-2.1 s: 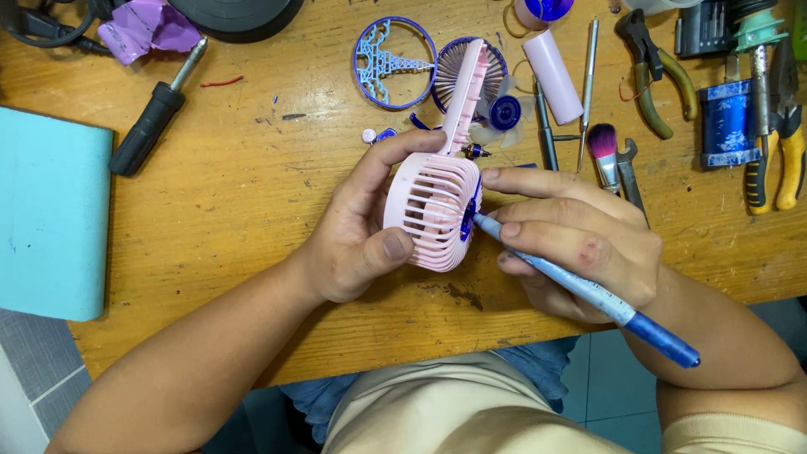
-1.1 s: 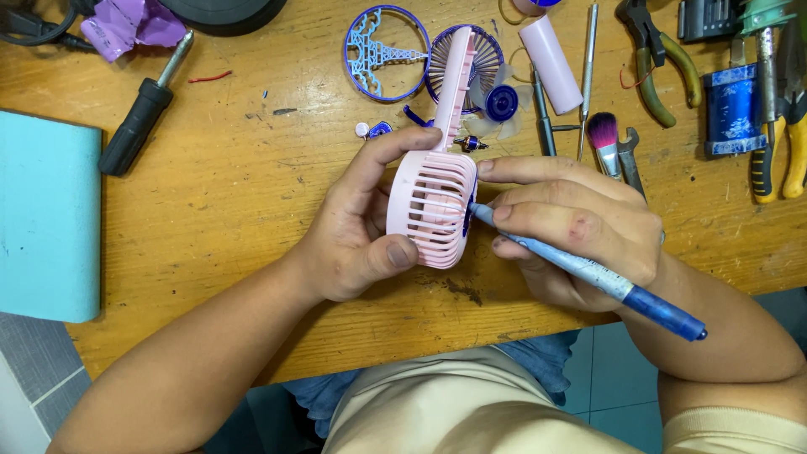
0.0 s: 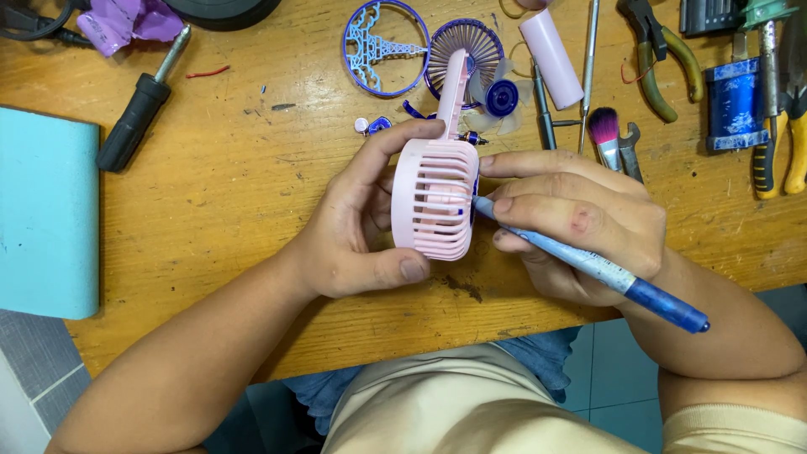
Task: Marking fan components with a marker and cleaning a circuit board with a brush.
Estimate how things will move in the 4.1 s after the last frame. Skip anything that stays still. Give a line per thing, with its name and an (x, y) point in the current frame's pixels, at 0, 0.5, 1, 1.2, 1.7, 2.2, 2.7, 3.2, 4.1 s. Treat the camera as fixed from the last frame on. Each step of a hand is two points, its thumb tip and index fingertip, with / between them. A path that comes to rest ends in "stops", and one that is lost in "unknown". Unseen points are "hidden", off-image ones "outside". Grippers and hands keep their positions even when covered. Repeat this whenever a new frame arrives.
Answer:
blue marker pen: (589, 264) (605, 257) (597, 266) (595, 266) (599, 269) (608, 264) (612, 264) (612, 263) (602, 266)
right hand: (501, 238)/(503, 208) (513, 240)/(510, 209) (506, 243)/(505, 215) (507, 239)/(505, 215) (509, 241)/(509, 215) (516, 239)/(517, 216) (515, 239)/(518, 216) (515, 239)/(519, 216) (511, 238)/(512, 214)

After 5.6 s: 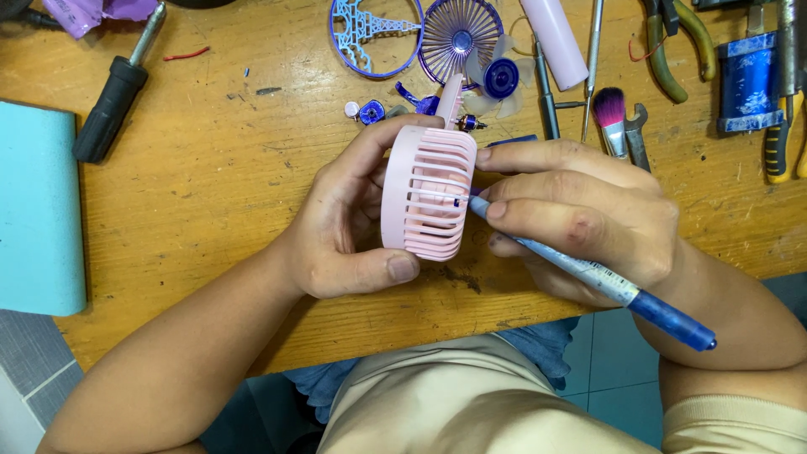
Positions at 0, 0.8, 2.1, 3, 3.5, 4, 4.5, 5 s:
blue marker pen: (590, 272) (604, 272) (616, 275) (621, 275) (604, 280) stops
left hand: (413, 267)/(434, 129) (422, 274)/(437, 134) (429, 285)/(434, 137) stops
right hand: (496, 243)/(495, 211) (509, 243)/(508, 213) (513, 241)/(519, 213) (518, 239)/(523, 215) (507, 249)/(510, 215) stops

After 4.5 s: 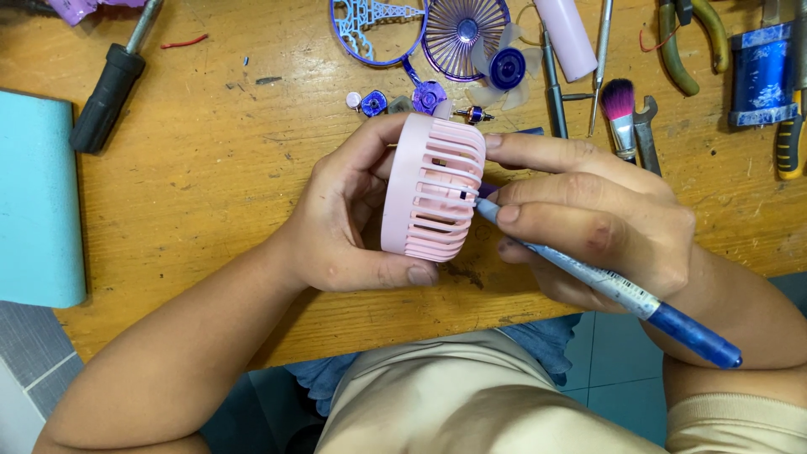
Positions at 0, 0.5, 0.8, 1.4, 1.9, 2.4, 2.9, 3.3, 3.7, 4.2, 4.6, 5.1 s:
pink fan housing with handle: (432, 187) (433, 187) (434, 187) (433, 186) (433, 186) (434, 186) (376, 178) (403, 191) stops
blue marker pen: (607, 281) (609, 279) (608, 278) (595, 280) (589, 279) (596, 275) (642, 286) (620, 276) (601, 273) (597, 271) (598, 266) (586, 272)
left hand: (427, 275)/(437, 129) (429, 276)/(436, 126) (428, 275)/(435, 127) (429, 275)/(436, 128) (428, 275)/(435, 126) (427, 275)/(436, 126) (354, 266)/(411, 149) (352, 236)/(440, 126) (366, 265)/(436, 128) (372, 265)/(429, 136) (372, 264)/(429, 139) (382, 266)/(428, 134)
right hand: (511, 248)/(509, 211) (512, 245)/(512, 209) (509, 246)/(509, 210) (506, 247)/(505, 211) (501, 238)/(504, 212) (500, 239)/(504, 212) (530, 259)/(548, 233) (517, 251)/(523, 218) (501, 241)/(507, 217) (501, 235)/(506, 216) (500, 231)/(509, 209) (492, 231)/(497, 212)

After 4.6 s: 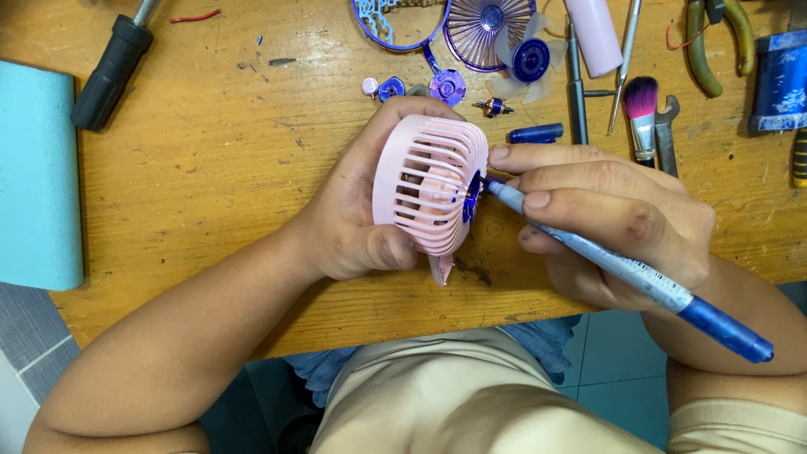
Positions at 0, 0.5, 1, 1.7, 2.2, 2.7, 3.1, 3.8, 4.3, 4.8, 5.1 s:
blue marker pen: (627, 269) (613, 274) (596, 281) (572, 284) (547, 291) (547, 297) (550, 296) (587, 295) (623, 277) (634, 262) (631, 257)
left hand: (396, 259)/(452, 131) (405, 261)/(451, 125) (418, 272)/(449, 123) (420, 274)/(446, 120) (415, 281)/(447, 125) (417, 283)/(449, 129) (416, 283)/(447, 127) (418, 283)/(454, 118) (421, 292)/(457, 113) (421, 287)/(459, 113) (423, 282)/(460, 109)
right hand: (523, 229)/(535, 206) (514, 229)/(522, 209) (507, 238)/(514, 209) (500, 236)/(507, 217) (515, 242)/(495, 227) (519, 250)/(497, 232) (523, 250)/(499, 232) (511, 248)/(511, 226) (515, 238)/(515, 213) (522, 233)/(518, 209) (517, 234)/(512, 206)

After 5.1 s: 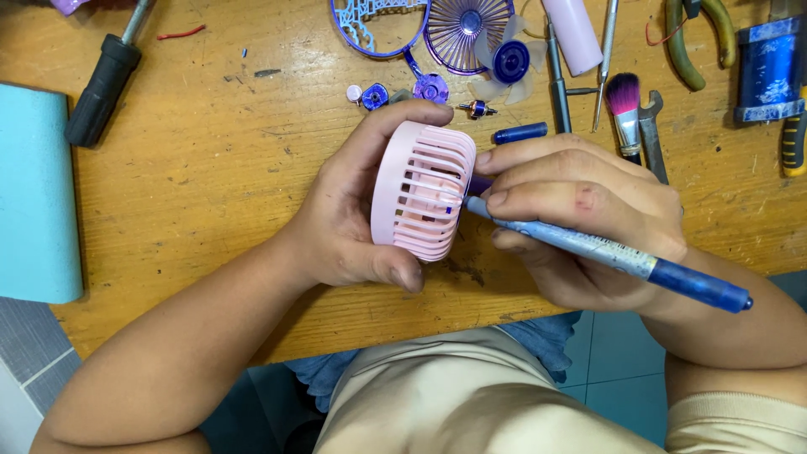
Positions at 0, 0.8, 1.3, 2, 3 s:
pink fan housing with handle: (422, 192) (421, 187) (422, 191) (424, 189) (390, 155)
blue marker pen: (608, 253) (588, 267) (604, 260) (611, 252) (663, 201)
left hand: (406, 284)/(440, 113) (391, 269)/(440, 114) (389, 268)/(446, 119) (396, 273)/(444, 118) (321, 111)/(448, 121)
right hand: (497, 234)/(492, 207) (491, 233)/(492, 208) (501, 236)/(494, 211) (503, 232)/(495, 203) (586, 211)/(572, 175)

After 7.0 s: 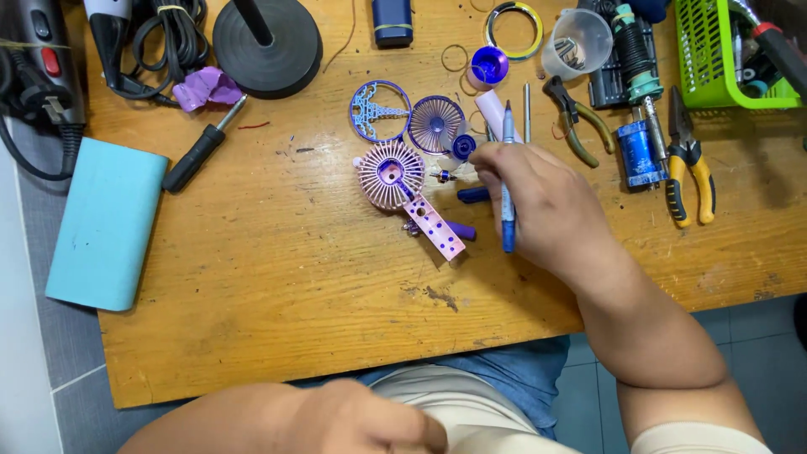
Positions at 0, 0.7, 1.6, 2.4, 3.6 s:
pink fan housing with handle: (395, 179) (395, 179) (395, 179) (397, 171) (302, 144)
blue marker pen: (508, 179) (506, 216) (499, 268) (491, 145) (491, 145)
blue marker cap: (474, 194) (444, 231) (436, 252) (496, 107) (496, 107)
brush with pink bristles: (545, 185) (545, 185) (545, 185) hidden (472, 211)
purple battery with attached circuit board: (456, 231) (456, 231) (456, 231) (456, 231) (449, 209)
left hand: outside (428, 241)/(437, 210) (417, 250)/(428, 231) (392, 210)/(370, 115) (341, 163)/(301, 143)
right hand: (476, 183)/(474, 168) (446, 251)/(476, 216) (488, 262)/(421, 223) (542, 164)/(533, 116) (459, 231)/(450, 190)

